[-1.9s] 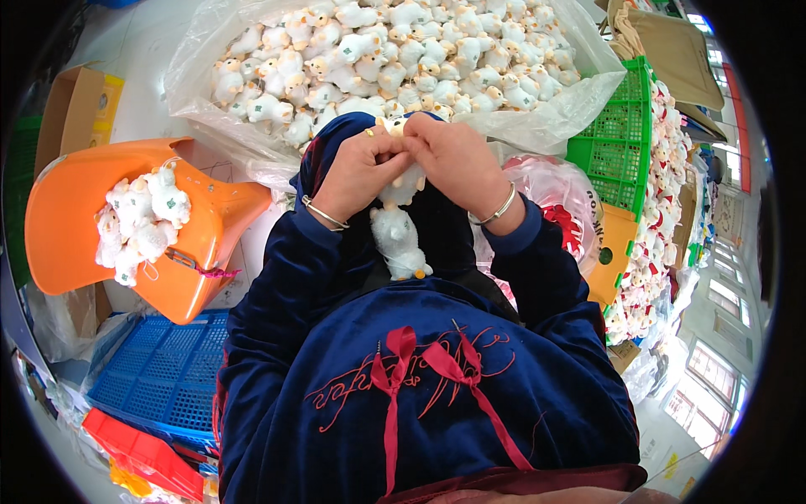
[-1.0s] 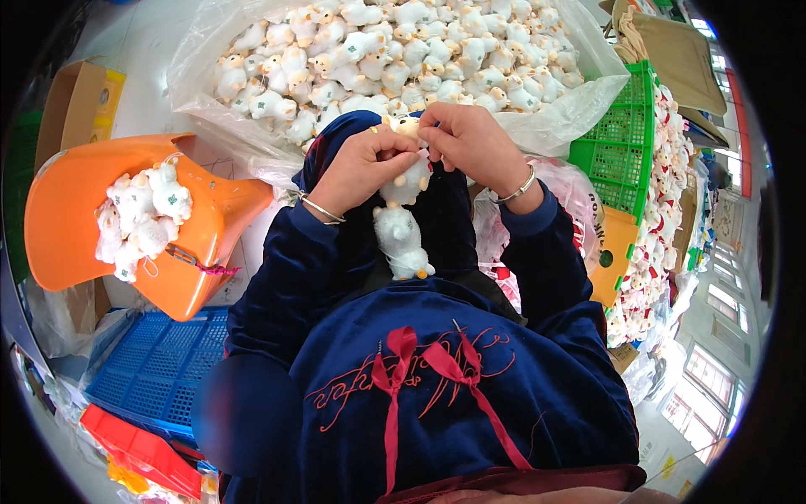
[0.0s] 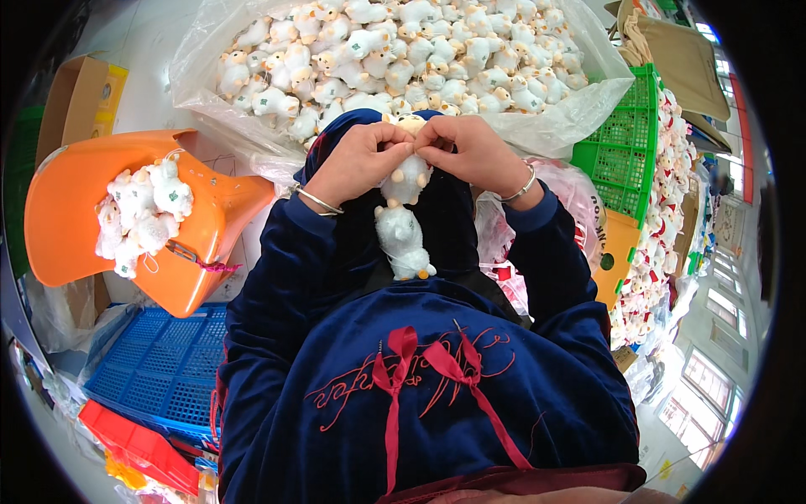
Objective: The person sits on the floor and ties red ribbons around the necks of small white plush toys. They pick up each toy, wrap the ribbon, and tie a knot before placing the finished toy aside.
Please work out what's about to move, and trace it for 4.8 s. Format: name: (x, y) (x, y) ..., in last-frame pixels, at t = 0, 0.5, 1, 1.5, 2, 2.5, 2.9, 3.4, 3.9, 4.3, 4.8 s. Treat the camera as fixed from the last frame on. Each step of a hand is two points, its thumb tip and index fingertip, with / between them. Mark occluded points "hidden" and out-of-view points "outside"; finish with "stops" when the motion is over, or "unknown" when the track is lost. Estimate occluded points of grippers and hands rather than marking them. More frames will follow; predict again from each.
left hand: (412, 148)/(413, 152) (414, 147)/(413, 152) (407, 146)/(406, 153) (404, 150)/(407, 152) (404, 149)/(405, 147) (405, 152)/(402, 150) (403, 151)/(405, 145) (404, 157)/(404, 152) (407, 153)/(407, 150) (407, 154)/(405, 150) (393, 151)/(392, 151)

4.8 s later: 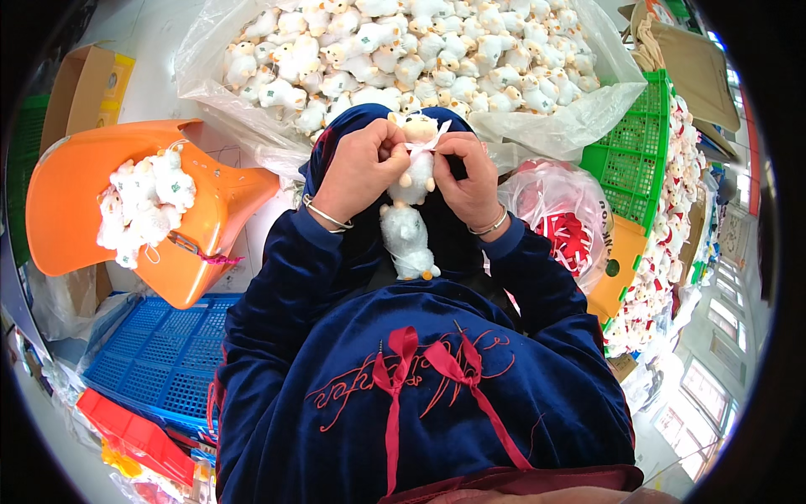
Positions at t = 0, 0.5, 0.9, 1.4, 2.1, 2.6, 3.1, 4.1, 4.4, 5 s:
red cape with white ribbon: (422, 147) (420, 156) (417, 150) (401, 154) (416, 160) (424, 158) (422, 157) (408, 160) stops
left hand: (400, 148)/(399, 148) (398, 130)/(395, 142) (411, 159)/(397, 159) (398, 134)/(374, 154) (409, 160)/(402, 167) (415, 155)/(410, 166) (415, 151)/(410, 158) (418, 161)/(396, 151) (416, 170)/(396, 144) (409, 176)/(389, 157)
right hand: (438, 157)/(443, 149) (458, 157)/(462, 142) (436, 167)/(436, 164) (419, 166)/(426, 146) (423, 161)/(422, 168) (436, 147)/(432, 167) (431, 153)/(430, 166) (432, 155)/(425, 167) (447, 148)/(434, 164) (422, 171)/(425, 169)

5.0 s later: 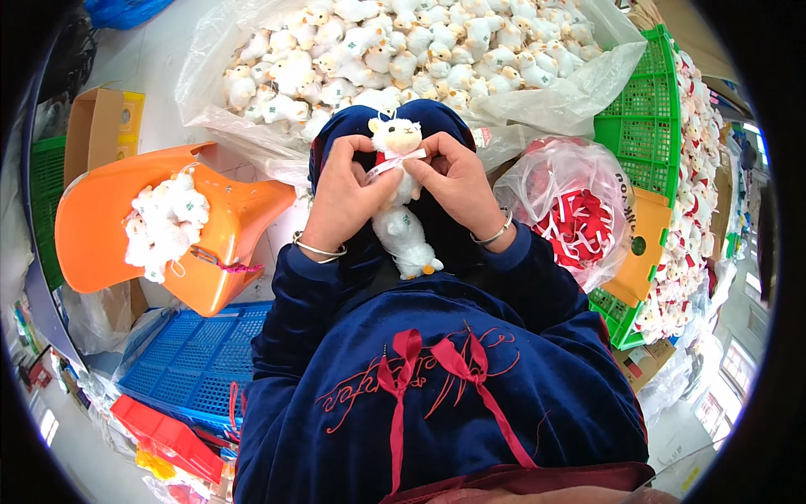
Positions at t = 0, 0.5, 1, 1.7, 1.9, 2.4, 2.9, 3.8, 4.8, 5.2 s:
white plush toy: (398, 161) (393, 163) (395, 160) (574, 136) (722, 214) hidden hidden hidden hidden hidden
red cape with white ribbon: (395, 159) (393, 156) (393, 157) (572, 130) hidden hidden hidden hidden hidden hidden
white plush toy: (404, 242) (404, 242) (404, 242) (404, 242) (404, 242) (404, 242) (404, 242) (354, 154) (407, 229) (391, 207)
red cape with white ribbon: hidden hidden hidden hidden hidden hidden hidden (403, 270) (451, 156) (262, 79)
bunch of red capes with white ribbons: hidden hidden hidden hidden hidden hidden hidden (404, 302) (406, 275) (406, 275)
left hand: (395, 170)/(376, 154) (379, 155)/(373, 165) (396, 175)/(374, 141) (388, 168)/(390, 124) (377, 156)/(383, 129) (328, 168)/(337, 158) (343, 194)/(350, 185) (358, 184)/(340, 140) (429, 164)/(437, 158) (232, 73)/(250, 60)
right hand: (407, 163)/(413, 161) (397, 159)/(411, 163) (431, 148)/(417, 153) (575, 144)/(572, 126) (679, 201)/(660, 167) (550, 169)/(544, 173) (562, 203)/(563, 211) (437, 279)/(437, 272) (481, 137)/(463, 138) (417, 244)/(400, 234)

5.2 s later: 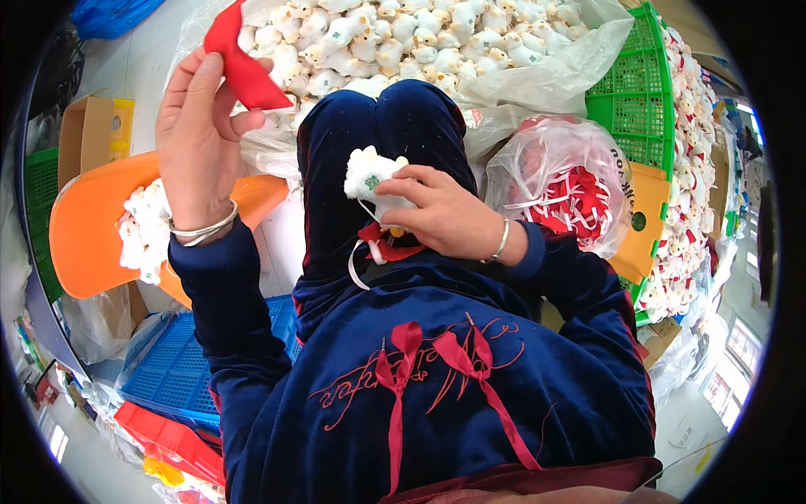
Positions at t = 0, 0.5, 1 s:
white plush toy: (380, 186) (377, 171) (404, 167)
red cape with white ribbon: (242, 63) (325, 93) (402, 130)
left hand: (212, 59)/(229, 46) (323, 88)/(315, 86) (399, 185)/(402, 152)
right hand: (411, 225)/(392, 214) (401, 210)/(387, 199) (424, 165)/(425, 156)

